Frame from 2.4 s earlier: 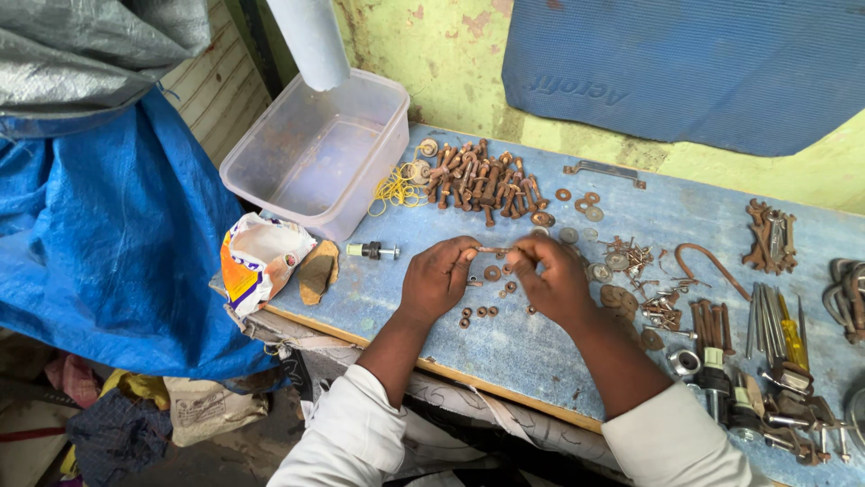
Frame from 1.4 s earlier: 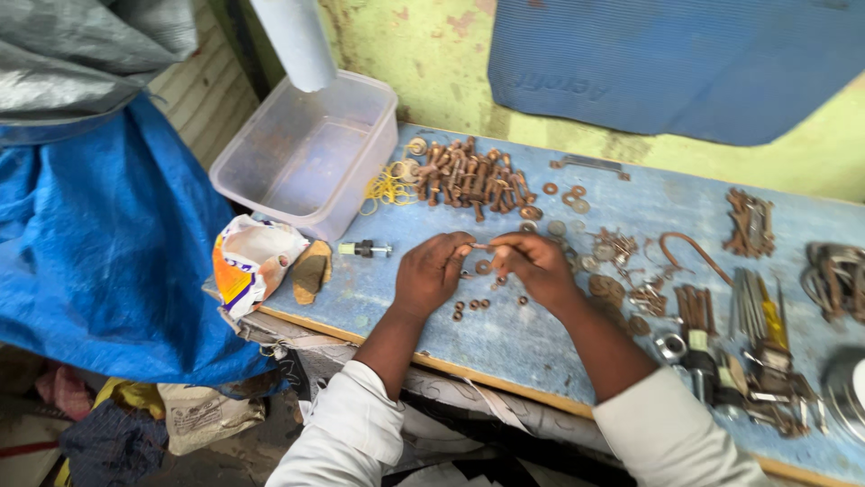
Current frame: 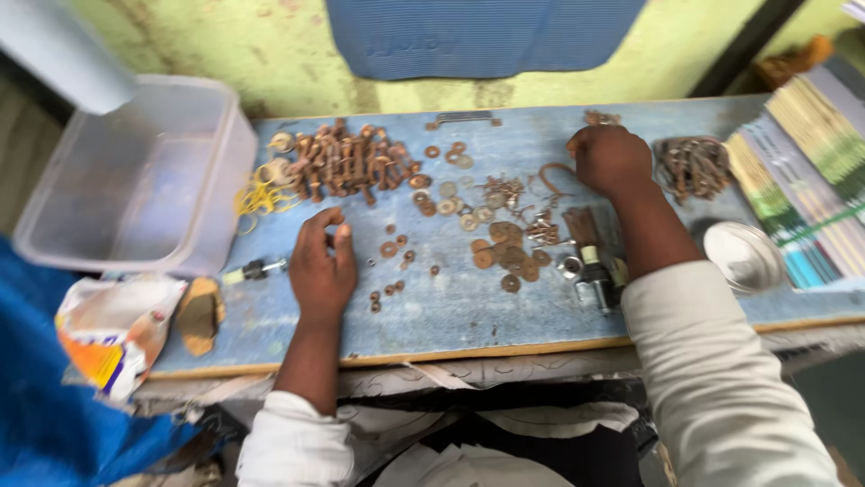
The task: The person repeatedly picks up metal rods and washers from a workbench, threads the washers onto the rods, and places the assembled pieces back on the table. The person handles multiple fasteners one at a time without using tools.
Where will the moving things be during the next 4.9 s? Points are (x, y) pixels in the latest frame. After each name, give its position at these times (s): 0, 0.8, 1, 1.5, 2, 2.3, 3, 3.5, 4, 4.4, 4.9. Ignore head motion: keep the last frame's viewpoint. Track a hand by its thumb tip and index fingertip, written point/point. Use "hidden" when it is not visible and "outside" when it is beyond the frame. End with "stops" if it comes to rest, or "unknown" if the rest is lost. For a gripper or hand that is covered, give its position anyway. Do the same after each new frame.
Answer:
rusty U-bolt: (553, 168) (438, 175) (354, 231) (336, 209) (354, 215) (366, 216) (371, 222) (372, 223) (373, 224) (379, 227) (388, 235)
small rusty nut: (389, 289) (389, 289) (389, 289) (389, 289) (395, 238) (415, 204) (415, 210) (414, 212) (416, 213) (423, 218) (429, 231)
left hand: (345, 225)/(338, 213) (376, 233)/(342, 199) (357, 232)/(352, 224) (328, 221)/(316, 195) (342, 226)/(335, 199) (350, 229)/(346, 204) (355, 234)/(354, 213) (356, 233)/(358, 217) (356, 232)/(357, 217) (361, 234)/(361, 219) (367, 243)/(371, 222)
right hand: (576, 154)/(569, 153) (464, 183)/(459, 176) (379, 224)/(377, 216) (416, 294)/(407, 277) (398, 246)/(393, 234) (418, 213)/(416, 199) (417, 219)/(413, 208) (419, 219)/(414, 212) (423, 220)/(422, 209) (424, 207)/(423, 223) (421, 208)/(425, 225)

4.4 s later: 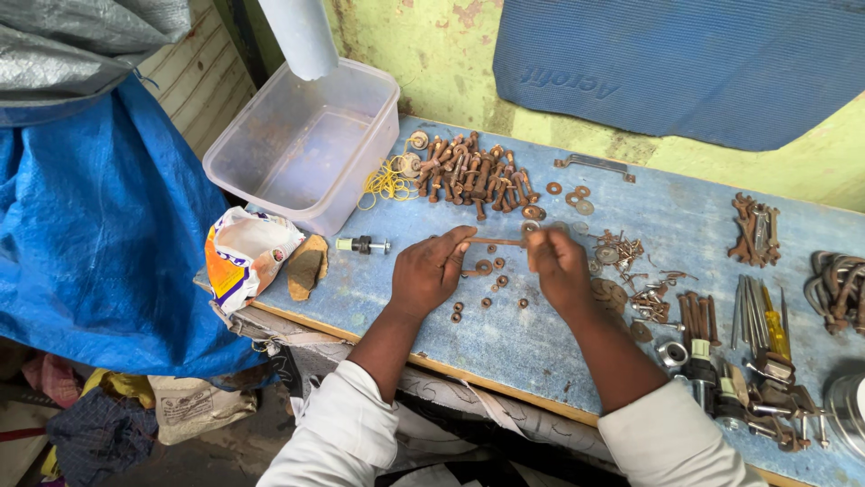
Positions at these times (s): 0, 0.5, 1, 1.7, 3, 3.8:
left hand: (466, 242)/(471, 228) (469, 252)/(480, 233) (470, 248)/(475, 234) (466, 238)/(470, 223) (466, 243)/(463, 234) (599, 338)/(604, 300)
right hand: (531, 234)/(524, 249) (526, 234)/(524, 251) (518, 242)/(524, 257) (513, 247)/(503, 236) outside (596, 358)/(603, 344)

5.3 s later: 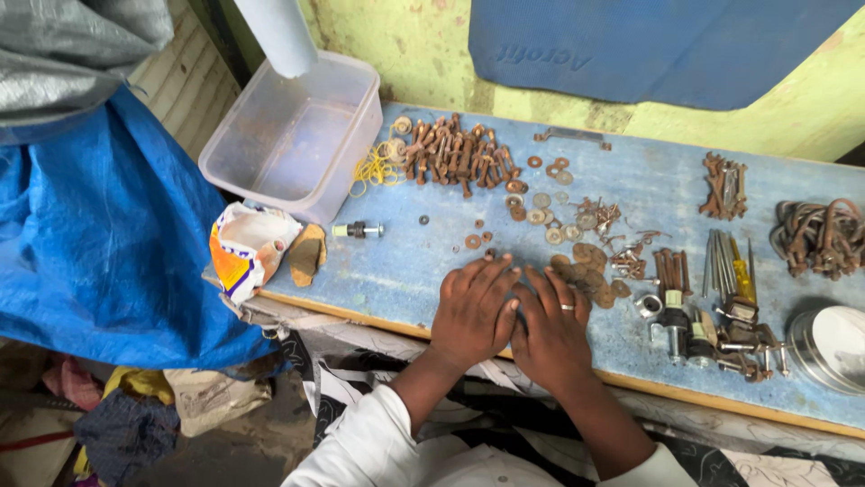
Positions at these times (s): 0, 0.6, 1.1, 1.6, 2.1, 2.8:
left hand: (515, 300)/(515, 268) (491, 323)/(474, 271) (265, 365)/(226, 324) (101, 399)/(85, 351) outside outside
right hand: (515, 318)/(517, 284) (485, 324)/(482, 291) (279, 370)/(263, 323) (192, 346)/(191, 293) outside outside

